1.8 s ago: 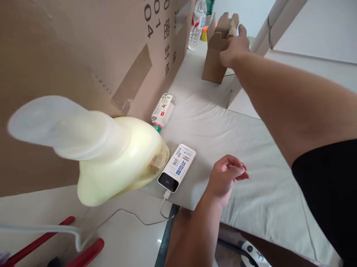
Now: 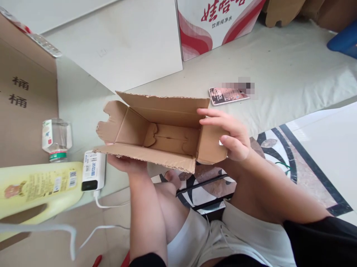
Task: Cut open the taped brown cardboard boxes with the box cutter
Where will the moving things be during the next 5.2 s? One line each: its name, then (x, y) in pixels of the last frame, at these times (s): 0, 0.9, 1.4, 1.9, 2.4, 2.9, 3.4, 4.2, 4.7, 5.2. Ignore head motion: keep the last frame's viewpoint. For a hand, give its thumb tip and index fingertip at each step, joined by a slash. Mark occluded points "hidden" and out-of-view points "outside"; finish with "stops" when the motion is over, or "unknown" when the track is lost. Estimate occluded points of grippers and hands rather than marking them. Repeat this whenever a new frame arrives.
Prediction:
brown cardboard box with torn flaps: (163, 133) (164, 135) (167, 134) (147, 100) (169, 109) (149, 129) (154, 129) (155, 128) (160, 126) (159, 127)
white box cutter: (183, 167) (183, 167) (183, 167) (183, 167) (183, 167) (183, 167) (183, 167) (196, 130) (186, 135) (183, 162)
left hand: (108, 144)/(122, 134) (123, 144)/(122, 139) (127, 142)/(133, 131) (125, 135)/(131, 131) (152, 133)/(168, 143) (132, 140)/(135, 125) (137, 142)/(137, 133) (139, 141)/(140, 132) (145, 142)/(147, 131) (143, 142)/(146, 131)
right hand: (218, 138)/(201, 125) (202, 130)/(194, 117) (200, 136)/(190, 126) (194, 143)/(186, 110) (199, 148)/(183, 127) (179, 172)/(165, 165) (197, 138)/(199, 133) (201, 130)/(199, 127) (214, 130)/(210, 121) (198, 153)/(193, 153)

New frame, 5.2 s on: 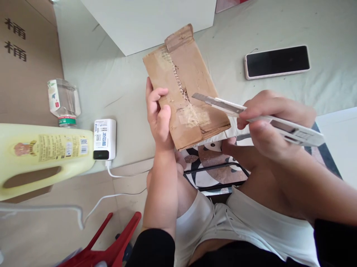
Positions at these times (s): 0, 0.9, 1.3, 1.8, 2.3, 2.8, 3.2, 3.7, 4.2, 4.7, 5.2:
brown cardboard box with torn flaps: (186, 89) (185, 89) (187, 89) (192, 91) (174, 83) (170, 71) (174, 64) (177, 66) (184, 80) (181, 111) (172, 96)
white box cutter: (262, 121) (259, 123) (271, 120) (296, 137) (227, 104) (225, 109) (225, 109) (225, 109) hidden hidden hidden
left hand: (166, 106)/(167, 95) (160, 105)/(167, 94) (162, 108)/(165, 87) (198, 146)/(167, 103) (142, 114)/(122, 110) (138, 104)/(142, 98) (131, 111)/(149, 95) (136, 108)/(145, 97) (134, 112)/(143, 126) unknown
right hand: (248, 124)/(236, 124) (248, 116)/(230, 118) (258, 109)/(233, 121) (267, 122)/(230, 118) (228, 116)/(213, 104) (212, 108)/(205, 92) (204, 107)/(204, 93) (203, 103)/(213, 93) (242, 72)/(238, 93) (238, 79)/(237, 98) (233, 81)/(234, 79)

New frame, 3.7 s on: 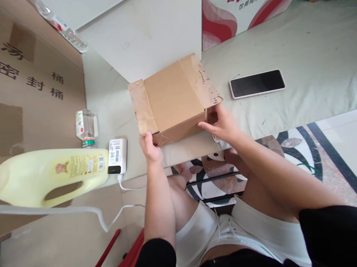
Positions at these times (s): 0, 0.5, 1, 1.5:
brown cardboard box with torn flaps: (174, 98) (180, 108) (179, 131) (172, 119)
left hand: (144, 132)/(151, 122) (143, 135)/(150, 144) unknown
right hand: (197, 123)/(206, 113) (223, 100)/(225, 113) (220, 106)/(223, 119) (218, 106)/(222, 102)

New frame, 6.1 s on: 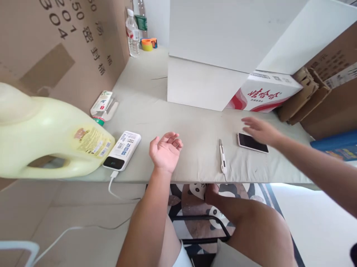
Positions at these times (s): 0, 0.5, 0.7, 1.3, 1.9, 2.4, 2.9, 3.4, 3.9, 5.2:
left hand: (157, 136)/(171, 135) (152, 133)/(157, 135) (165, 131)/(163, 131) (175, 141)/(176, 158) (197, 170)/(195, 168) (198, 170)/(196, 165) (201, 171)/(199, 164) (202, 172)/(199, 165) (200, 172)/(198, 167) (188, 133)/(188, 129)
right hand: (242, 130)/(240, 124) (181, 157)/(177, 150) (181, 157)/(176, 153) (183, 156)/(179, 153) outside outside outside outside outside (205, 167)/(205, 173)

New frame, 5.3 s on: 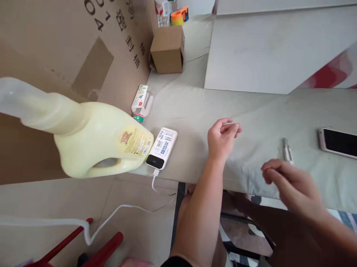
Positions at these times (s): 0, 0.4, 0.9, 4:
brown cardboard box with taped seam: (168, 50) (168, 50) (168, 50) (234, 129)
left hand: (233, 123)/(231, 122) (211, 124)/(215, 127) (198, 126)/(200, 128) (238, 116)/(238, 112)
right hand: (260, 166)/(261, 171) (189, 81)/(186, 75) (180, 79)/(180, 68) (309, 163)/(309, 142)

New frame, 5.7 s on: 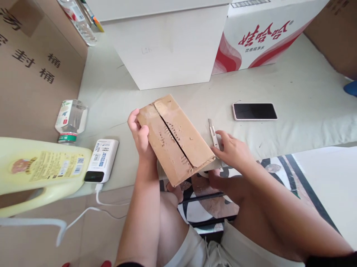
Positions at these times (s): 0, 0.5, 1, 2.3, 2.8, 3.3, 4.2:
brown cardboard box with taped seam: (175, 139) (196, 145) (191, 147) hidden hidden (195, 119) (189, 116)
white box cutter: (214, 136) (248, 114) (201, 134) (241, 116) (216, 123) stops
left hand: (144, 125)/(138, 113) (163, 129)/(161, 113) (165, 129)/(170, 121) unknown
right hand: (216, 144)/(216, 134) (246, 132)/(240, 122) (207, 148)/(194, 140) (247, 141)/(234, 130) (212, 142)/(209, 142) (238, 137)/(221, 124) (212, 138)/(225, 116)

